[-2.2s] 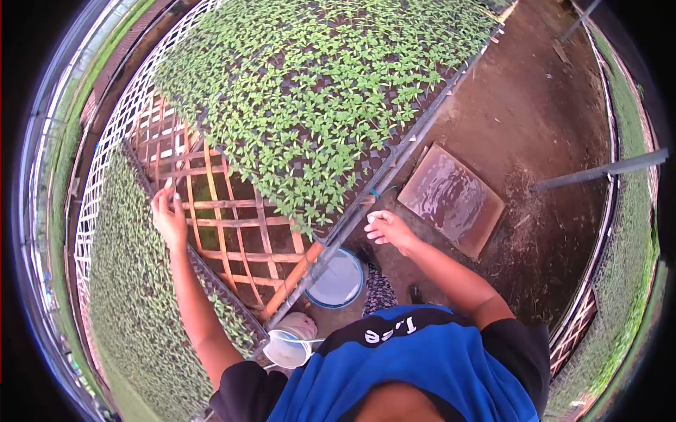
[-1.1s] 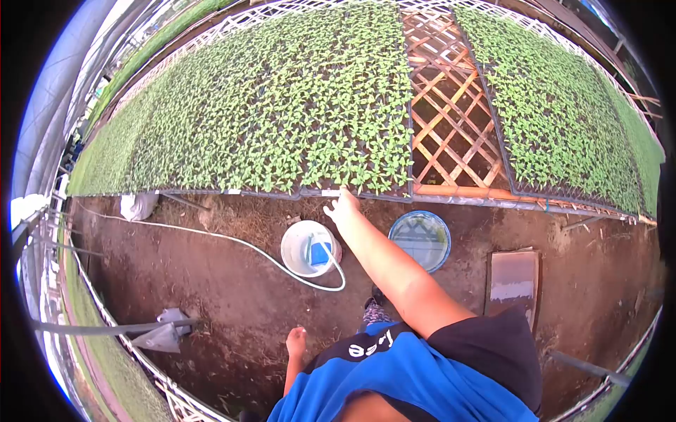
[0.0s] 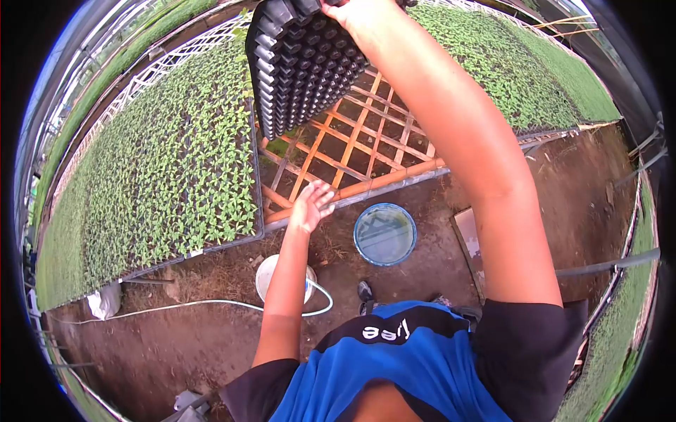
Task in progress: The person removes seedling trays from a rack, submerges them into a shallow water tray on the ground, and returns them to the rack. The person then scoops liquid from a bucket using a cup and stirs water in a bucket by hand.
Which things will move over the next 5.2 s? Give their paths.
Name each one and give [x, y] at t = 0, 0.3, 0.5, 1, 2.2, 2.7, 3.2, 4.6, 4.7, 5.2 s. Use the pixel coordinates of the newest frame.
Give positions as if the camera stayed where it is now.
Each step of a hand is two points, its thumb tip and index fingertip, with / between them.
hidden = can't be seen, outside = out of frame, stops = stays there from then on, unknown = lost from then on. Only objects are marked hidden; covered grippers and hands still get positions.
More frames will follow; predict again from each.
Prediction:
black seedling tray: [304, 63] [390, 67] [556, 155] [559, 272] [492, 251] [491, 247] [493, 251] [484, 252] stops
left hand: [311, 185]/[319, 183] [334, 165]/[360, 153] [397, 186]/[415, 178] [511, 239]/[509, 233] [472, 216]/[472, 214] [484, 205]/[484, 203] [492, 233]/[494, 232] [493, 231]/[495, 229] [491, 223]/[491, 220] [466, 201]/[462, 201]

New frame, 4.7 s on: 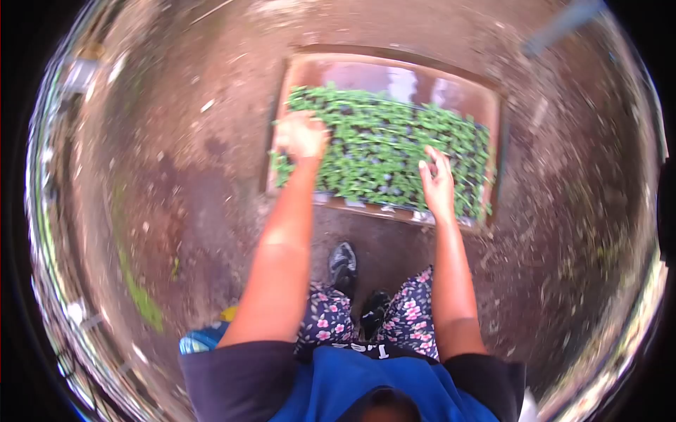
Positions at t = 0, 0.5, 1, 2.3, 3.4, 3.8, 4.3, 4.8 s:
left hand: [313, 120]/[307, 116] [255, 136]/[255, 141] [279, 134]/[284, 142] unknown
right hand: [424, 164]/[430, 149] [493, 186]/[492, 184] [488, 186]/[487, 185] unknown

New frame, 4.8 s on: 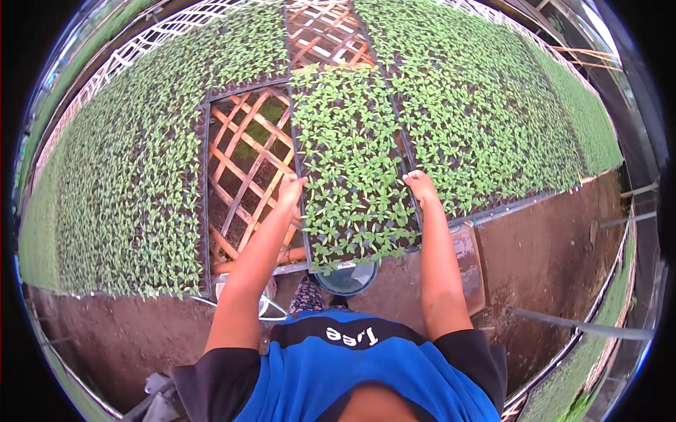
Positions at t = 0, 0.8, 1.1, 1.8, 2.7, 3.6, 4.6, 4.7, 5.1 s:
black seedling tray: [351, 164] [335, 64] [327, 25] [326, 33] [278, 7] stops
black seedling tray: [248, 51] [248, 51] [248, 51] [248, 51] [248, 51] [239, 31] hidden hidden [521, 371]
left hand: [306, 178]/[304, 179] [309, 97]/[300, 103] [300, 32]/[292, 36] [298, 23]/[292, 26] [260, 107]/[261, 95] unknown
right hand: [403, 177]/[406, 179] [392, 102]/[402, 110] [366, 30]/[376, 37] [356, 24]/[363, 27] [247, 101]/[244, 106] [232, 22]/[232, 26] unknown

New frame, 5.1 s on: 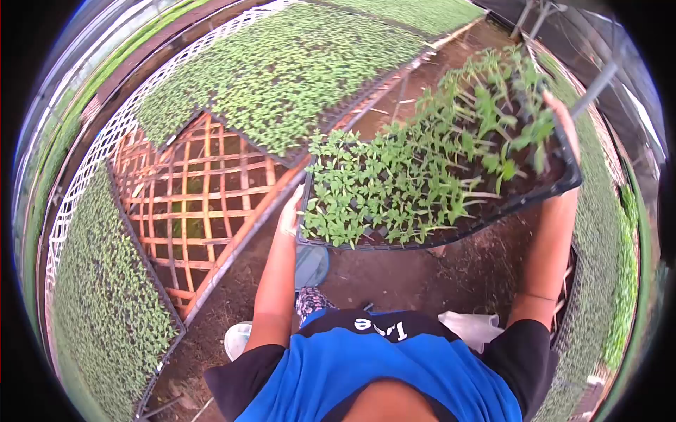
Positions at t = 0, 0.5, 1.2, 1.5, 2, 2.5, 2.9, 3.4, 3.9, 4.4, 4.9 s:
black seedling tray: [433, 174] [474, 252] [440, 186] [428, 185] [419, 194] [423, 186] [422, 186] [426, 187] [427, 188] [424, 188] [421, 187]
left hand: [304, 188]/[314, 183] [428, 214]/[425, 208] [405, 169]/[403, 166] [394, 169]/[392, 167] [384, 175]/[382, 173] [398, 173]/[398, 171] [409, 190]/[407, 187] stops
right hand: [545, 94]/[527, 90] [528, 253]/[528, 256] [470, 208]/[472, 213] [460, 205]/[461, 208] [454, 217]/[455, 220] [450, 196]/[451, 196] [430, 193]/[430, 194] [425, 191]/[425, 191] stops

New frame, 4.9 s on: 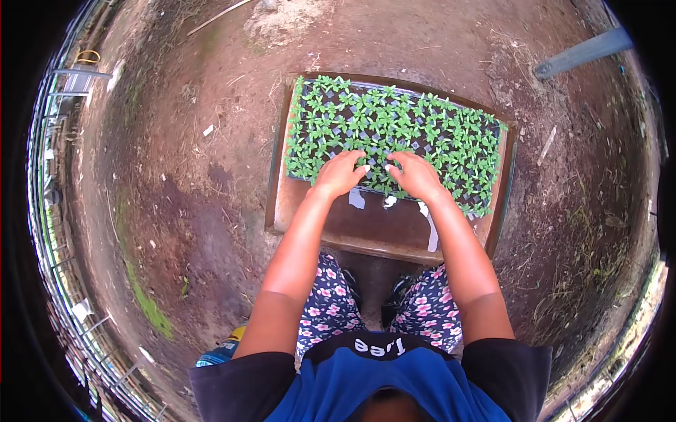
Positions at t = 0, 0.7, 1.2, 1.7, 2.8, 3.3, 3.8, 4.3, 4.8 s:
black seedling tray: [393, 142] [399, 143] [397, 145] [402, 142] hidden hidden hidden outside outside
left hand: [366, 168]/[362, 155] [310, 129]/[308, 126] [279, 132]/[286, 134] [312, 123]/[303, 124] unknown
right hand: [391, 168]/[394, 158] [456, 137]/[460, 130] [498, 174]/[498, 168] [498, 155]/[502, 162] unknown

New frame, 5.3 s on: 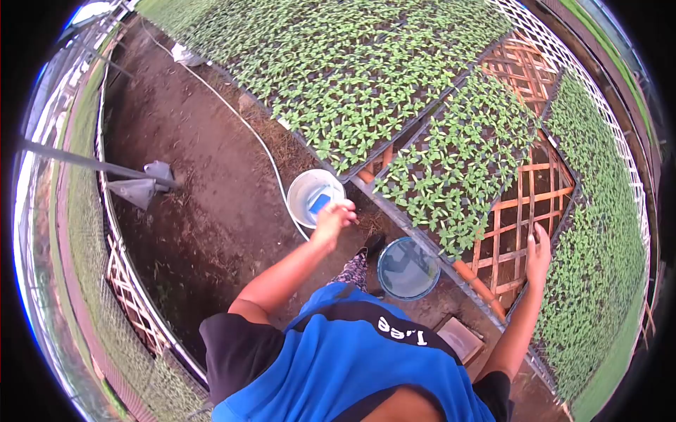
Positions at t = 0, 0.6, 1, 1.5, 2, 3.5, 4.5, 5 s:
black seedling tray: [356, 108] [370, 92] [404, 21] outside [598, 261] [438, 376] [435, 364] [435, 364]
left hand: [346, 209]/[350, 203] [328, 105]/[319, 111] outside unknown
right hand: [533, 237]/[538, 224] [524, 295]/[529, 284] [524, 269]/[530, 257] [500, 351]/[508, 345] [475, 388]/[478, 376] [412, 398]/[409, 400] [417, 388]/[416, 386] [467, 391]/[471, 382]

